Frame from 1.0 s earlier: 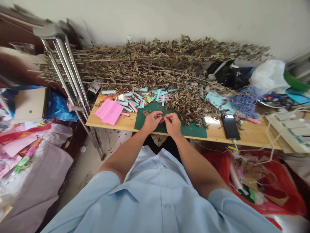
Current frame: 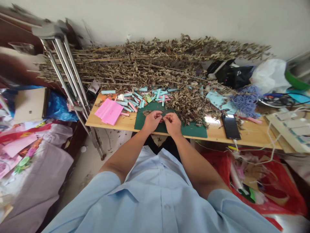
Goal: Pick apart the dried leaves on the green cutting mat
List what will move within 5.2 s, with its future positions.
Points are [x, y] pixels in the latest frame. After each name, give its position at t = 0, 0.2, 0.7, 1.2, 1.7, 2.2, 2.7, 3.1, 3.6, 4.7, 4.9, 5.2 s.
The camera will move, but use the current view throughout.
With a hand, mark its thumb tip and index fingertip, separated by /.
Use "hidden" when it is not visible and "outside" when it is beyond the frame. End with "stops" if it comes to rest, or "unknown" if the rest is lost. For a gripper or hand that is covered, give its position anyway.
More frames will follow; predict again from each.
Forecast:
small dried leaf sprig: [162, 119] [162, 119] [163, 119] [163, 119] [163, 119] [163, 119] [162, 119] [162, 117] [163, 117] [168, 119] [174, 116] [172, 118]
right hand: [164, 118]/[166, 115] [164, 118]/[166, 116] [165, 118]/[166, 118] [165, 117]/[167, 116] [165, 118]/[167, 115] [166, 117]/[167, 116] [164, 118]/[166, 115] [165, 118]/[165, 115] [167, 117]/[166, 114] [172, 115]/[172, 113] [178, 113]/[178, 111] [173, 119]/[172, 115]

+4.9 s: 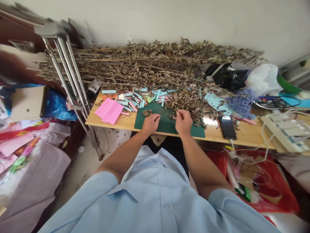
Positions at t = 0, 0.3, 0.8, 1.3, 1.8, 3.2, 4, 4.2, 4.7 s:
small dried leaf sprig: [173, 116] [172, 118] [163, 113] [170, 116] hidden hidden hidden hidden hidden
small dried leaf clump: hidden hidden hidden hidden [172, 116] [163, 117] stops
right hand: [178, 114]/[177, 112] [173, 120]/[171, 115] [163, 115]/[160, 109] [174, 118]/[170, 113] [168, 117]/[173, 116] [166, 119]/[162, 118] [165, 119]/[163, 118] [165, 118]/[162, 118] [166, 118]/[164, 119]

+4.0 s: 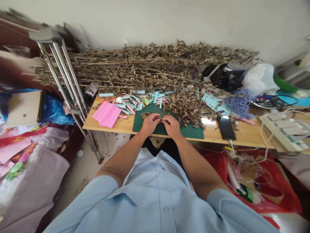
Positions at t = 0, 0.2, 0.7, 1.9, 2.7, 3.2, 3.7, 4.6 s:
right hand: [164, 121]/[161, 120] [163, 120]/[160, 120] [164, 120]/[163, 121] [164, 119]/[163, 119] [168, 117]/[167, 120] [167, 134]/[165, 136] [166, 130]/[164, 131] [160, 123]/[159, 117]

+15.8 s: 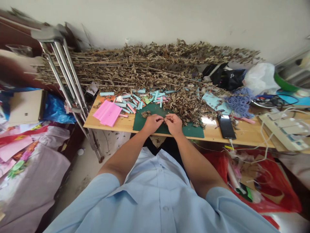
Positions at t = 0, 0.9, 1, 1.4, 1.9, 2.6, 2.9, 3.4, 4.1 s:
right hand: [165, 118]/[166, 117] [167, 136]/[165, 136] [168, 138]/[164, 138] [169, 130]/[166, 129] [167, 120]/[164, 115] [170, 129]/[168, 127] [170, 132]/[168, 130] [165, 118]/[166, 117] [163, 121]/[163, 117]

